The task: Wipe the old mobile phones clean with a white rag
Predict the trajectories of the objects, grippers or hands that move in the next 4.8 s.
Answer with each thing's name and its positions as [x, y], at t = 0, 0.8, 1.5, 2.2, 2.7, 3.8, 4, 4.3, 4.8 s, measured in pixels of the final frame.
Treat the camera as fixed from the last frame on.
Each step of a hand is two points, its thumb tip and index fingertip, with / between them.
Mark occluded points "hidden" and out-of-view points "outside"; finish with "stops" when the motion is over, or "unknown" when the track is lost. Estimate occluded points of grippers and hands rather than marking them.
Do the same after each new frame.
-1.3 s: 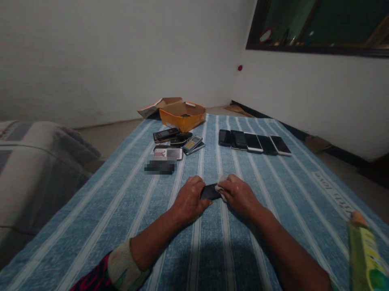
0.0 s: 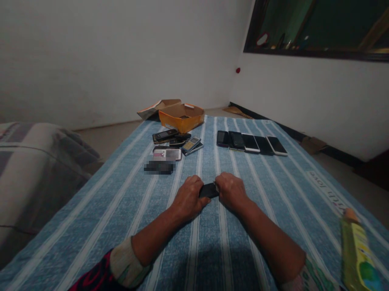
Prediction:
white rag: [217, 188] hidden hidden [215, 181] [222, 191] [225, 191] stops
right hand: [221, 188]/[219, 190] [217, 189]/[214, 191] [212, 190]/[211, 191] [218, 179]/[216, 182] [222, 188]/[219, 190] stops

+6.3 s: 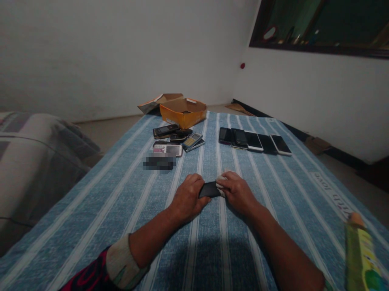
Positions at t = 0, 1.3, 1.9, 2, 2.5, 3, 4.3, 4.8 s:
white rag: [221, 184] [216, 184] [221, 181] [218, 187] [217, 182] [217, 182] [231, 180] [232, 181]
right hand: [221, 187]/[214, 190] [218, 183]/[216, 186] [221, 178]/[220, 183] [218, 184]/[218, 188] [215, 180]/[214, 183] [214, 181]/[215, 184] [237, 163]/[230, 168] [240, 160]/[229, 170]

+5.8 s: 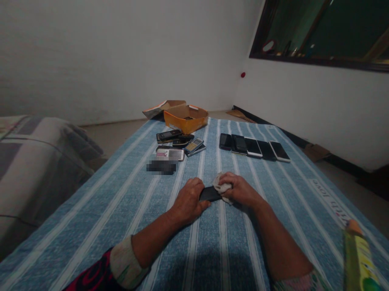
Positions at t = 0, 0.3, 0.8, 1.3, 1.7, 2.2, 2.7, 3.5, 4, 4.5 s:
white rag: [222, 188] [223, 187] [222, 188] [221, 179] [221, 190] [225, 184] [220, 187] [223, 183] [226, 188] [221, 187]
right hand: [222, 195]/[216, 191] [224, 196]/[219, 190] [222, 193]/[219, 194] [222, 182]/[220, 180] [221, 192]/[216, 193] [224, 186]/[220, 183] [224, 188]/[219, 188] [226, 182]/[224, 184] [226, 190]/[222, 186] [224, 188]/[219, 190]

